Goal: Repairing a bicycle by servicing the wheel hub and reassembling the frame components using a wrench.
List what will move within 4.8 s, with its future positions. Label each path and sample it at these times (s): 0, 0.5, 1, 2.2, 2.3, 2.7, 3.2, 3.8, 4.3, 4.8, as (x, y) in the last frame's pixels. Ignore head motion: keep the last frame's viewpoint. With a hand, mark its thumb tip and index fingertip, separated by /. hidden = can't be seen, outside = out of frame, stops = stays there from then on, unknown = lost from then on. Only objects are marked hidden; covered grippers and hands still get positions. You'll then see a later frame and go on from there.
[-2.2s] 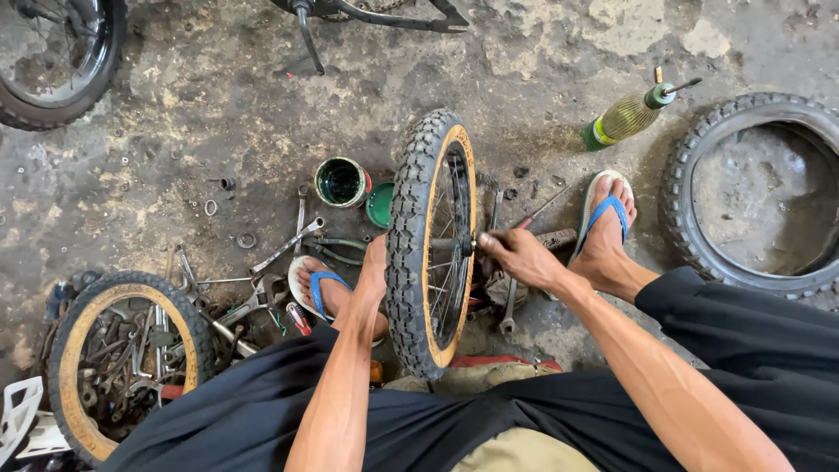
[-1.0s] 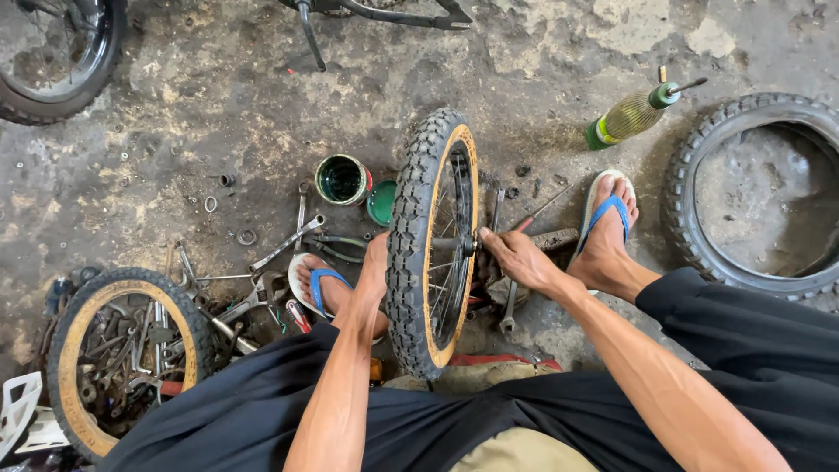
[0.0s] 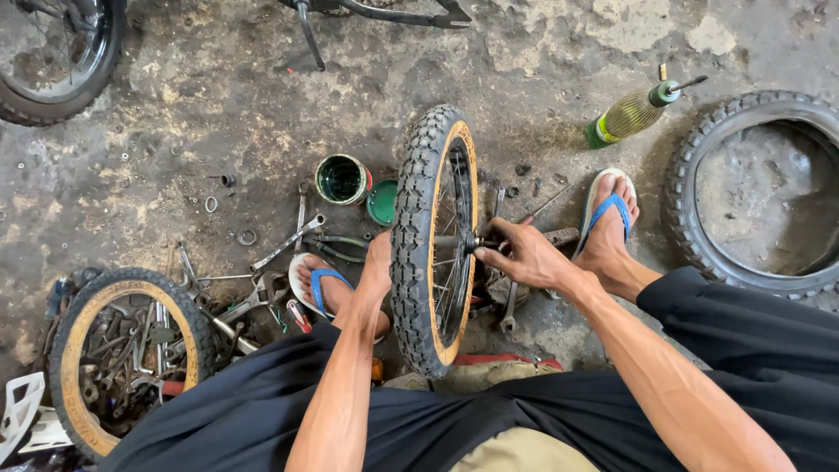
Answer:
small spoked bicycle wheel with tan-wall tire: (434, 241) (433, 244) (434, 243) (434, 242) (435, 246) (433, 245) (436, 245) (433, 243) (419, 243) (415, 246)
left hand: (399, 238)/(411, 232) (394, 250)/(407, 236) (397, 233)/(414, 245) (399, 240)/(413, 246) (398, 244)/(412, 238) (400, 241)/(411, 249) (409, 242)/(416, 247) (404, 247)/(413, 242) (372, 218)/(388, 207) (412, 233)/(377, 196)
right hand: (483, 255)/(490, 248) (479, 243)/(486, 270) (484, 239)/(492, 264) (481, 252)/(489, 253) (485, 239)/(494, 268) (483, 244)/(491, 257) (488, 240)/(493, 264) (487, 255)/(494, 249) (511, 226)/(509, 241) (497, 282)/(494, 279)

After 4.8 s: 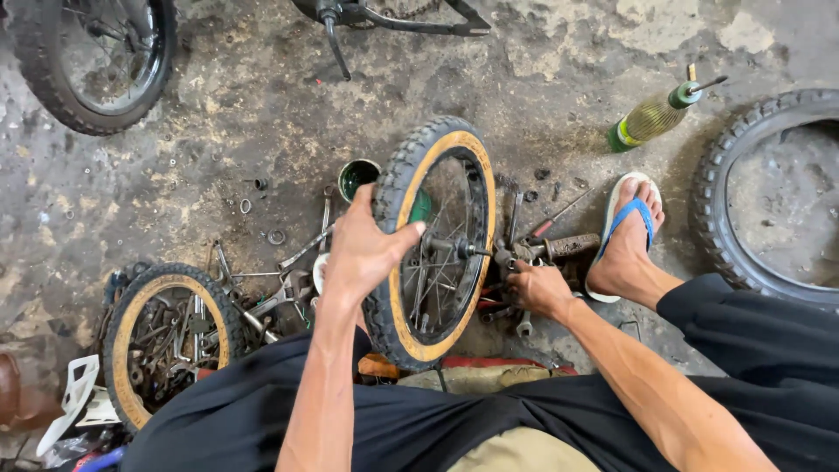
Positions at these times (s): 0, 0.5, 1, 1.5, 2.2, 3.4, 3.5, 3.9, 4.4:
small spoked bicycle wheel with tan-wall tire: (430, 244) (454, 245) (457, 242) (512, 212) (525, 220) (480, 161) (479, 159) (449, 170) (438, 194)
left hand: (426, 230)/(396, 197) (422, 270)/(458, 223) (428, 250)/(475, 230) (513, 188)/(566, 158) (477, 274)/(472, 251) (467, 297)/(465, 296) (434, 229)/(436, 224) (421, 189)/(422, 183) (413, 212)/(413, 211)
right hand: (520, 289)/(517, 286) (531, 283)/(536, 274) (535, 275)/(539, 267) (556, 241)/(576, 187) (585, 256)/(599, 216) (489, 110)/(496, 116) (473, 118)/(481, 114) (522, 245)/(530, 238) (521, 279)/(521, 268)

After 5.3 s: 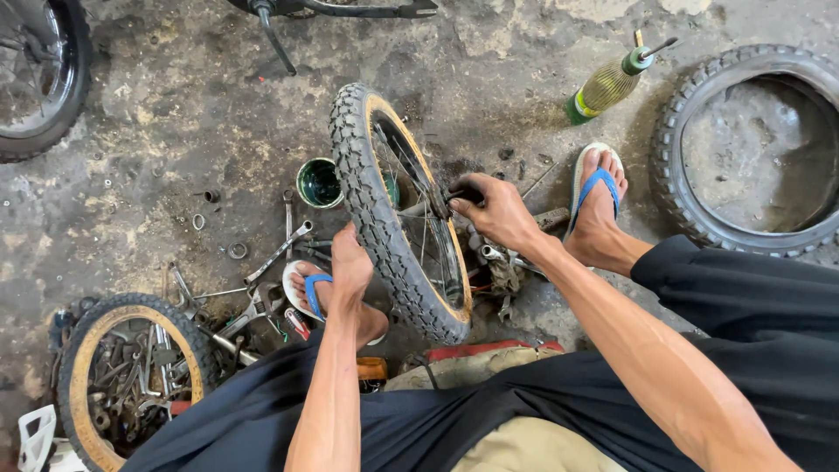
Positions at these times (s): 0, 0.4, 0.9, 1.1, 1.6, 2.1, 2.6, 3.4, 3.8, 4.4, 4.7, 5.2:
small spoked bicycle wheel with tan-wall tire: (401, 214) (398, 229) (416, 226) (410, 229) (309, 267) (421, 256) (436, 249) (443, 247) stops
left hand: (388, 238)/(379, 237) (369, 239)/(381, 245) (385, 236)/(396, 236) (384, 247)/(391, 245) (320, 256)/(341, 266) (376, 249)/(389, 264) (388, 255)/(400, 260) stops
right hand: (453, 207)/(450, 194) (450, 218)/(448, 209) (464, 215)/(462, 208) (454, 214)/(458, 208) (476, 254)/(466, 253) (461, 226)/(461, 222) (466, 232)/(461, 241) (470, 233)/(465, 235) (471, 233)/(465, 237) (472, 231)/(470, 241) stops

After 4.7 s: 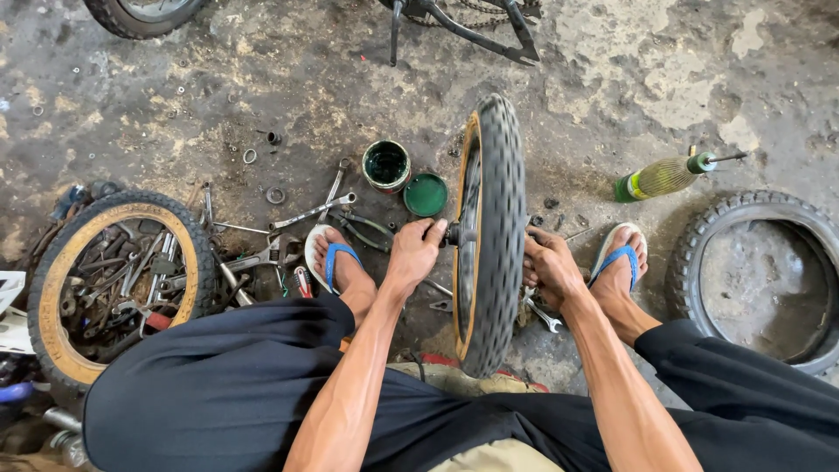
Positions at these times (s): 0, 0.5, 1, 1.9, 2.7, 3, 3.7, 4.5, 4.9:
small spoked bicycle wheel with tan-wall tire: (489, 235) (489, 234) (490, 236) (486, 242) (475, 240) (486, 242) (479, 242) (473, 243) (470, 242)
left hand: (440, 225)/(442, 240) (440, 225)/(442, 237) (440, 226)/(442, 237) (439, 233)/(441, 241) (432, 238)/(434, 243) (441, 244)/(440, 242) (428, 235)/(431, 253) stops
right hand: (520, 229)/(513, 238) (519, 230)/(514, 241) (516, 232)/(509, 235) (519, 231)/(508, 239) (503, 238)/(503, 248) (512, 240)/(509, 254) (518, 239)/(511, 252) (508, 244)/(504, 257) (506, 244)/(503, 258)

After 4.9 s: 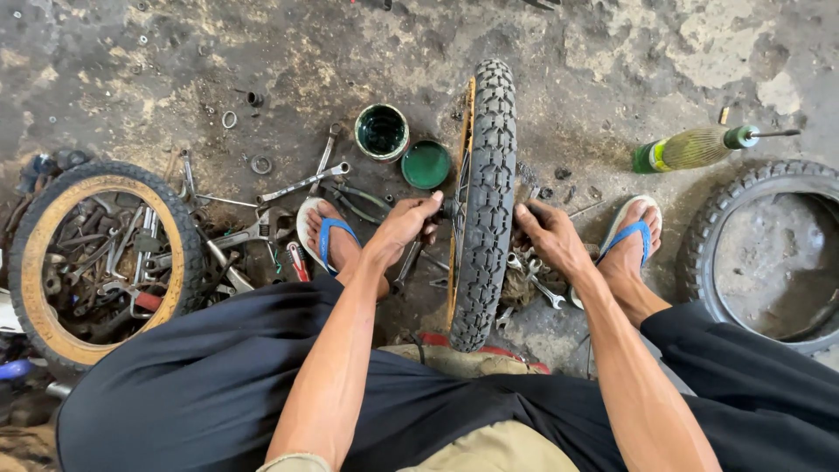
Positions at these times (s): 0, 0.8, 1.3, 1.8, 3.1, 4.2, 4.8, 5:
small spoked bicycle wheel with tan-wall tire: (482, 207) (502, 212) (514, 208) (533, 200) (535, 198) (475, 198) (497, 204) (496, 201)
dark steel wrench: (408, 265) (408, 265) (408, 265) (419, 248) (454, 225) (435, 220) (446, 225) (445, 227)
left hand: (442, 199)/(444, 217) (454, 211)/(451, 219) (459, 205)/(458, 222) (419, 272)/(413, 247) (461, 243)/(456, 218) (436, 236)/(432, 210) (452, 243)/(447, 201) (451, 245)/(449, 201)
right hand: (523, 210)/(518, 225) (531, 215)/(525, 224) (548, 190)/(546, 174) (545, 197)/(591, 120) (524, 184)/(570, 105) (561, 171)/(552, 135) (534, 211)/(527, 212) (536, 207)/(528, 213)

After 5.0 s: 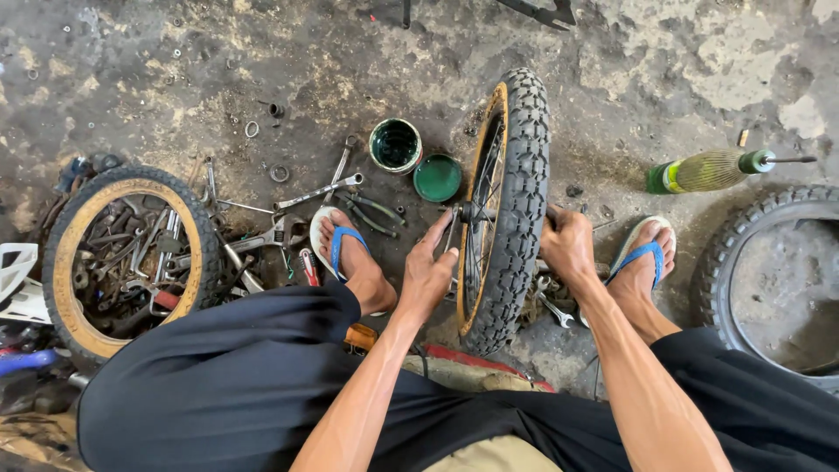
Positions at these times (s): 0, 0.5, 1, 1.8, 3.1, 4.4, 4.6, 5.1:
small spoked bicycle wheel with tan-wall tire: (502, 212) (523, 213) (535, 230) (505, 222) (499, 207) (590, 136) stops
dark steel wrench: (450, 236) (448, 251) (429, 261) (432, 277) (432, 277) hidden hidden hidden
green grease can lid: (438, 178) (438, 178) (438, 178) (438, 178) (438, 178) (438, 193) (443, 194) (472, 210)
left hand: (456, 254)/(455, 211) (451, 269)/(450, 225) (441, 234)/(450, 217) (456, 215)/(459, 216) (448, 186)/(456, 164) (464, 206)/(408, 201) (472, 204)/(419, 199) (474, 208)/(476, 224)
right hand: (541, 220)/(535, 225) (558, 224)/(555, 220) (562, 243)/(567, 236) (568, 198)/(551, 186) (561, 223)/(551, 204) (596, 136)/(632, 90) stops

